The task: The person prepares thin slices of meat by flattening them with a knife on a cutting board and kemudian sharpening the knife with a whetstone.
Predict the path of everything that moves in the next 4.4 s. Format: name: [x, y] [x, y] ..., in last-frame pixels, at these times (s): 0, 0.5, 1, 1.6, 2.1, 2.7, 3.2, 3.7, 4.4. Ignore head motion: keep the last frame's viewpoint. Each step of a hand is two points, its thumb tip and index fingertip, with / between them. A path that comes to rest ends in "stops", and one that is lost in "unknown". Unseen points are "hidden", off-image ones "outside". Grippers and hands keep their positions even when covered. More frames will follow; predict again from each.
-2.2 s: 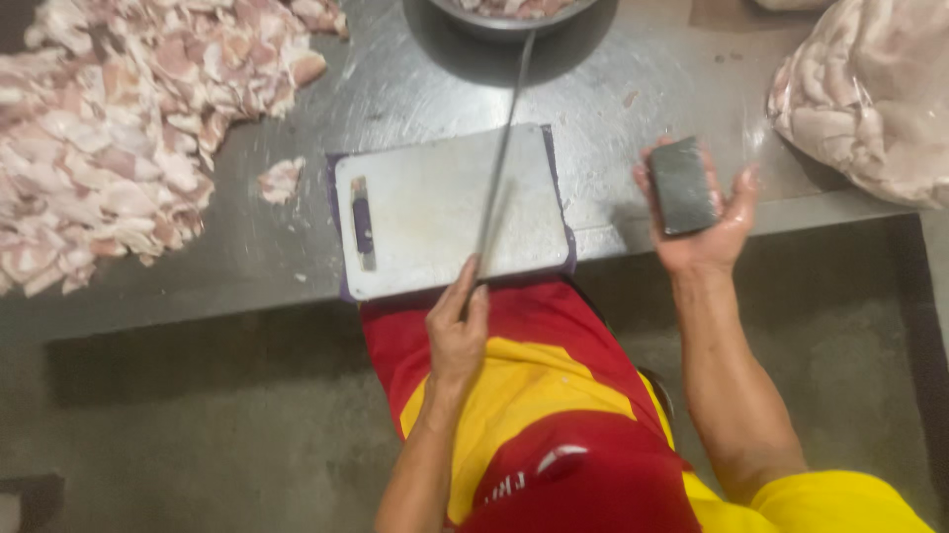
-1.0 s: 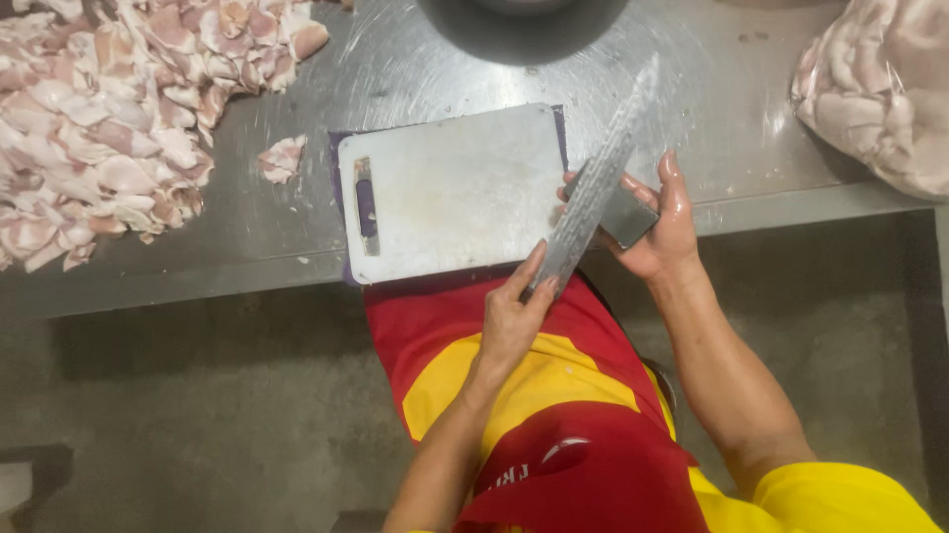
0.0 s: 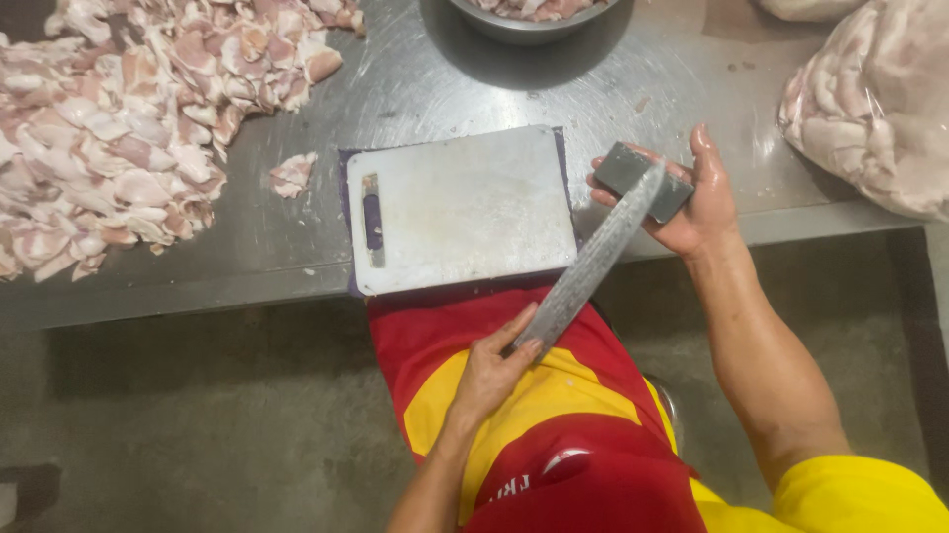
long kitchen knife: [583, 277] [463, 264] [408, 293] [341, 357] [353, 347] [352, 348] [343, 341] [322, 353] [448, 263]
dark grey whetstone: [644, 184] [692, 125] [695, 103] [620, 133] stops
handful of raw meat pieces: hidden hidden hidden hidden hidden [205, 160] [261, 128] [282, 165] hidden
left hand: [538, 349]/[534, 310] [474, 330]/[458, 296] [429, 360]/[428, 320] [403, 354]/[423, 363] [401, 344]/[414, 354] [396, 343]/[407, 348] [389, 336]/[405, 342] [399, 358]/[415, 365] [468, 331]/[473, 348]
right hand: [709, 126]/[619, 147] [688, 117]/[700, 92] [695, 100]/[709, 62] [340, 186]/[315, 162] [198, 202]/[141, 162] [203, 196]/[189, 166] [283, 163]/[250, 142] [278, 123]/[286, 121] [504, 150]/[527, 146]

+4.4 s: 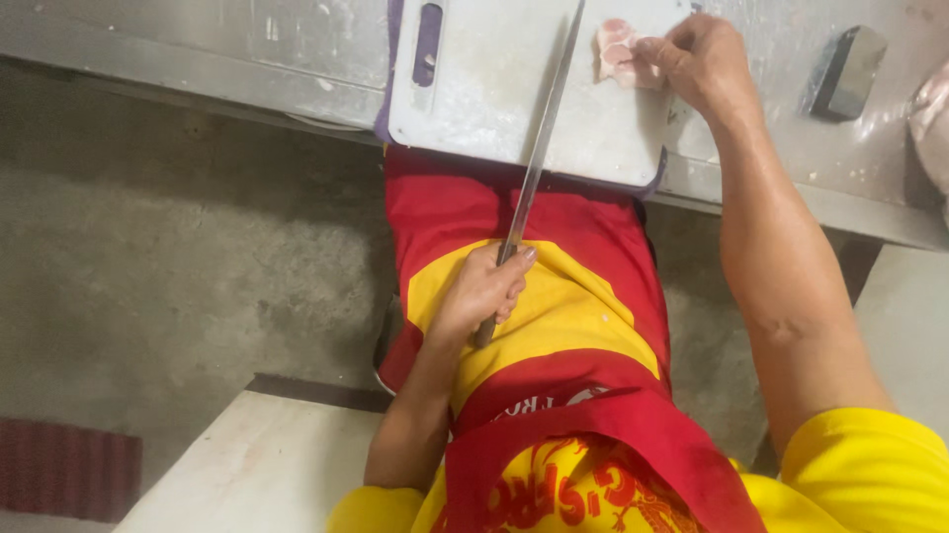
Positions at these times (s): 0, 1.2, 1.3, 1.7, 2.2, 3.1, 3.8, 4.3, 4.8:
long kitchen knife: [535, 163] [480, 162] [477, 161] [492, 167] [488, 154] [501, 132] [502, 166] [502, 236] [483, 261]
small pink meat slice: [635, 65] [537, 98] [540, 84] [534, 92] hidden hidden hidden hidden [543, 96]
pink meat slice with white fat: [618, 49] [635, 71] stops
left hand: [531, 251]/[523, 270] [480, 243]/[485, 227] [480, 245]/[482, 218] [487, 256]/[467, 203] [487, 231]/[467, 181] [504, 190]/[483, 140] [500, 229]/[485, 181] [476, 327]/[466, 271] [455, 353]/[450, 304]
right hand: [644, 48]/[666, 56] [525, 99]/[533, 90] [543, 62]/[555, 60] [541, 106]/[544, 99] [529, 124]/[524, 74] [503, 149]/[525, 77] [482, 89]/[522, 25] [496, 81]/[540, 24] [619, 61]/[627, 51]

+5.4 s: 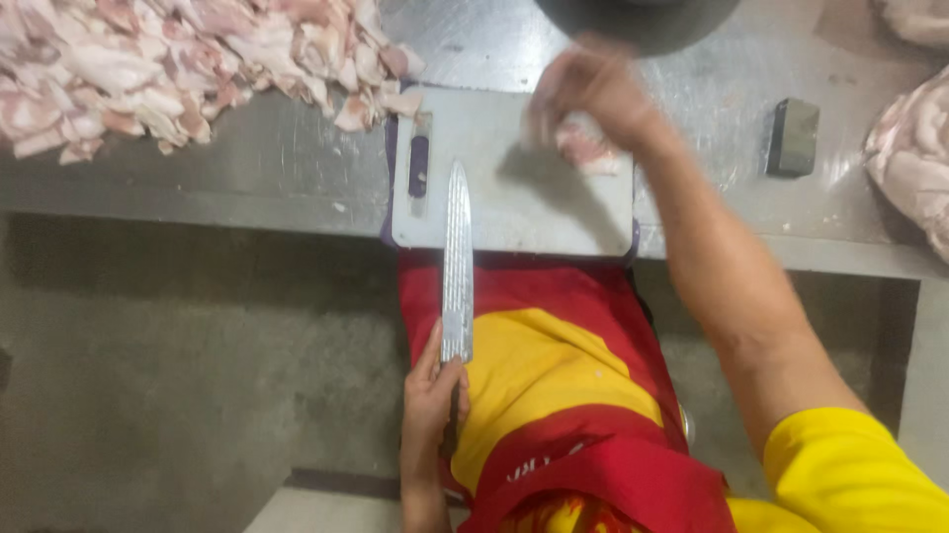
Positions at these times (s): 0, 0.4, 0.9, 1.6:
long kitchen knife: [458, 301] [461, 274] [513, 235] [516, 256]
pink meat slice with white fat: [587, 148] [570, 132] hidden hidden
left hand: [458, 356]/[443, 316] [460, 338]/[446, 297] [500, 298]/[489, 255] [499, 324]/[493, 282]
right hand: [550, 88]/[548, 87] [583, 138]/[585, 126] [548, 179]/[550, 142] [533, 199]/[551, 141]

